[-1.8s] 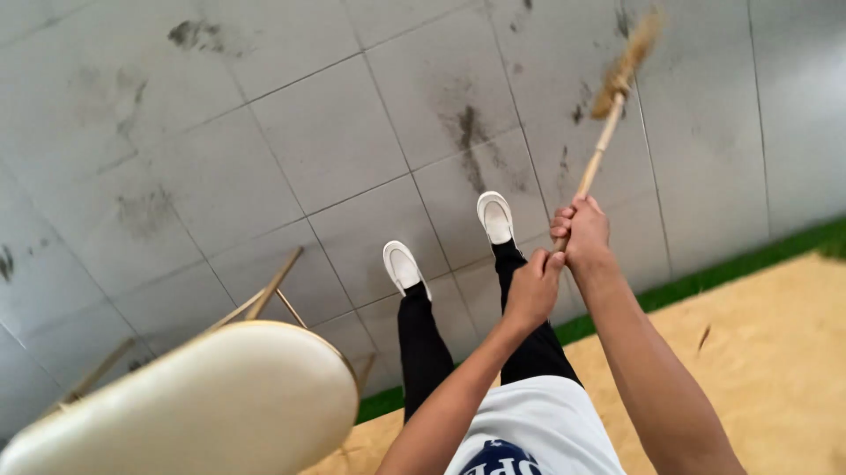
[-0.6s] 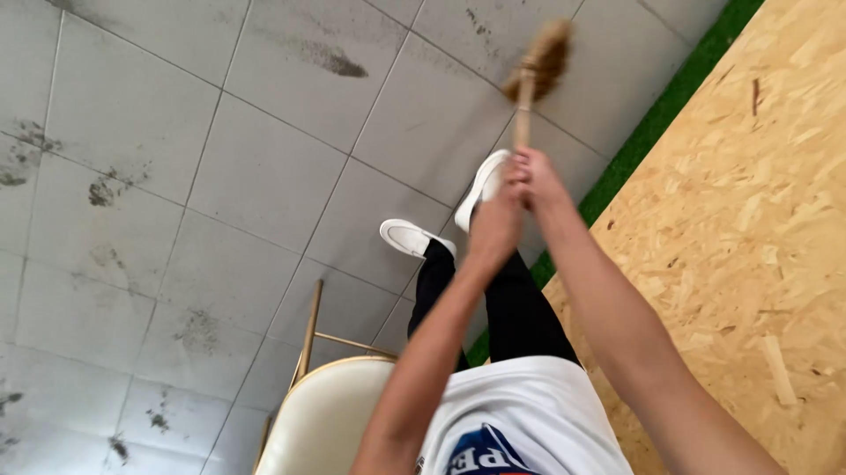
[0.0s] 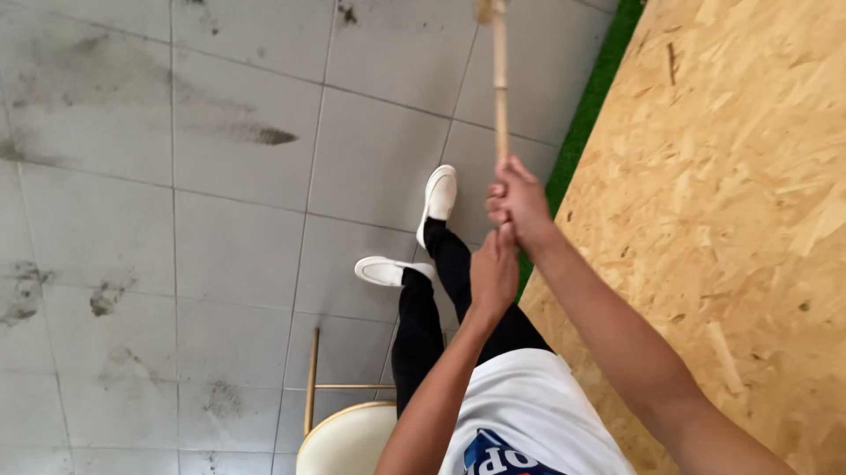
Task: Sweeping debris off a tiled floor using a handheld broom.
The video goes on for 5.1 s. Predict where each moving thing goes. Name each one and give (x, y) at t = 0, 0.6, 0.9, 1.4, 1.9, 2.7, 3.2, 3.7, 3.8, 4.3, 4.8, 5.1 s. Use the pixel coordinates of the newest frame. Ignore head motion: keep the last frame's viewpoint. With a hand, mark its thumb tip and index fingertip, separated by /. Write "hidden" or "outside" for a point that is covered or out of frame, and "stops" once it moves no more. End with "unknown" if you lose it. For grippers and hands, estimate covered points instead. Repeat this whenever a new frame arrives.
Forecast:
straw broom with bamboo handle: (501, 82) (374, 14) outside outside outside outside outside outside outside outside outside outside
left hand: (505, 225)/(508, 251) (456, 151)/(458, 172) (614, 126)/(605, 160) (408, 52)/(416, 78) outside/(600, 29) outside outside outside outside outside outside outside
right hand: (495, 168)/(503, 153) (412, 112)/(412, 108) (601, 84)/(600, 81) (378, 52)/(376, 50) outside outside outside outside outside outside outside outside

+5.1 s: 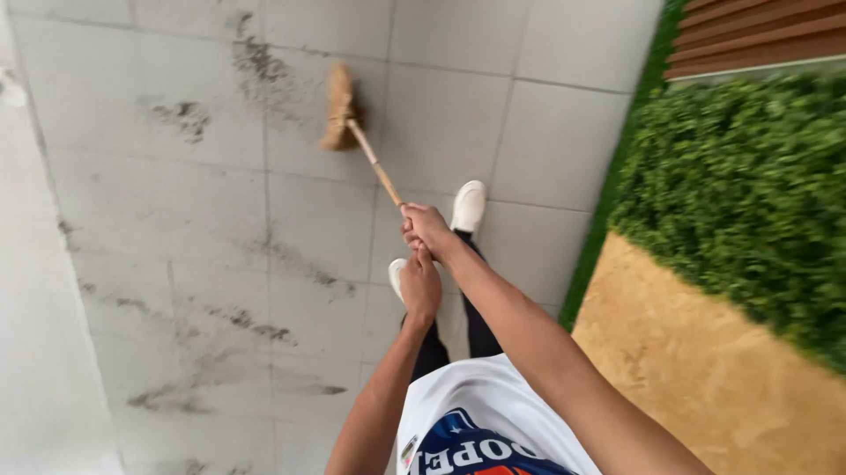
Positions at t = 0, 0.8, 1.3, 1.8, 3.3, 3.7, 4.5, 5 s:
straw broom with bamboo handle: (365, 148) (402, 73) outside outside outside outside outside outside
left hand: (430, 260)/(434, 258) (441, 164)/(452, 182) (567, 79)/(569, 111) (411, 48)/(413, 30) outside outside outside outside
right hand: (409, 206)/(410, 204) (421, 137)/(421, 143) (564, 45)/(563, 52) outside/(384, 15) outside outside outside outside

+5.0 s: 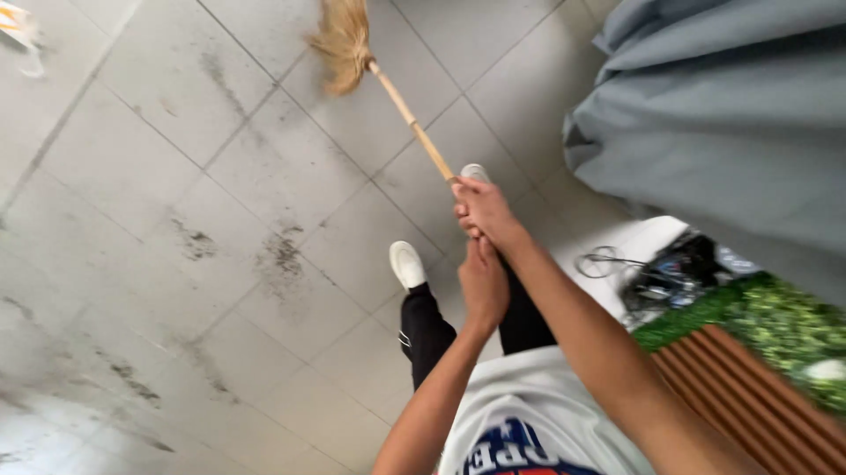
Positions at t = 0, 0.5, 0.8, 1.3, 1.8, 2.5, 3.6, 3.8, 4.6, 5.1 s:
straw broom with bamboo handle: (397, 100) (502, 58) (369, 67) (443, 116) (278, 213) (475, 417) (463, 319) (466, 304) (320, 174) (417, 297)
left hand: (485, 241)/(494, 253) (507, 176)/(515, 173) (477, 182)/(482, 183) (467, 197)/(481, 211) (433, 294)/(471, 293) (577, 465)/(618, 426) (566, 335)/(582, 273) (579, 314)/(601, 261) (365, 117)/(374, 78) (479, 237)/(474, 227)
right hand: (469, 177)/(461, 193) (506, 127)/(507, 133) (450, 127)/(438, 144) (466, 172)/(466, 168) (382, 246)/(393, 252) (504, 411)/(532, 387) (497, 285)/(506, 271) (502, 261)/(509, 253) (359, 112)/(367, 113) (460, 251)/(474, 249)

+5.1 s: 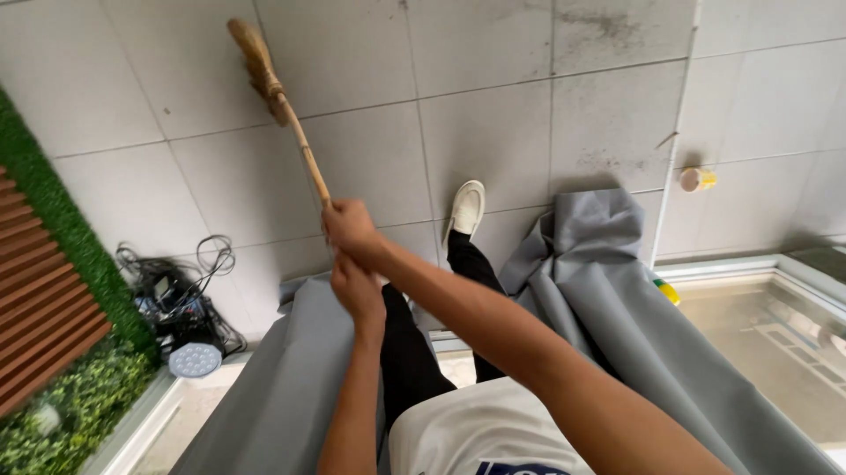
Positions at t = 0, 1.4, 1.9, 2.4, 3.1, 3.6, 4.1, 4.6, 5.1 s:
straw broom with bamboo handle: (297, 132) outside outside outside outside outside outside outside outside
left hand: (349, 254)/(356, 245) (418, 58)/(445, 93) (166, 35)/(205, 50) outside outside outside outside outside outside
right hand: (331, 206)/(327, 222) (444, 31)/(438, 43) (195, 16)/(187, 29) outside outside outside outside outside outside

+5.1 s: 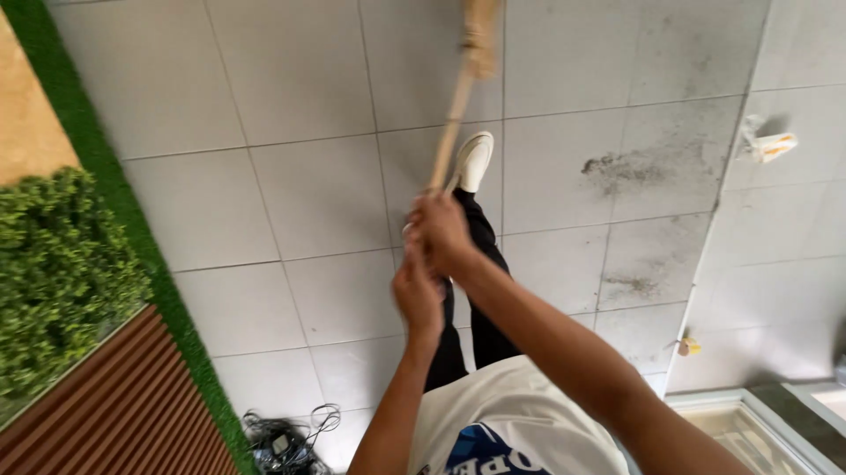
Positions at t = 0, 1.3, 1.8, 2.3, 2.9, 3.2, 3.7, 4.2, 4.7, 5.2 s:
straw broom with bamboo handle: (459, 103) outside outside outside outside outside outside outside outside outside
left hand: (425, 260)/(426, 246) (493, 74)/(494, 100) outside/(506, 15) outside outside outside outside outside outside outside
right hand: (425, 199)/(423, 201) (455, 55)/(448, 62) outside outside outside outside outside outside outside outside

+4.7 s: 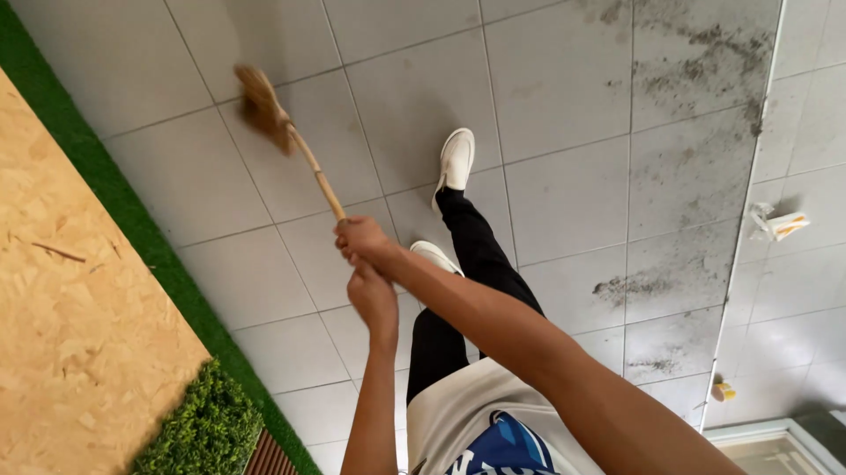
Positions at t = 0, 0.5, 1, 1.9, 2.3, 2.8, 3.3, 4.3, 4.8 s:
straw broom with bamboo handle: (309, 158) (519, 89) outside outside outside outside outside outside outside
left hand: (360, 258)/(390, 267) (440, 223)/(464, 226) (440, 70)/(459, 112) outside outside outside outside outside outside
right hand: (342, 224)/(337, 227) (474, 171)/(464, 179) (438, 59)/(428, 63) outside outside outside outside outside outside

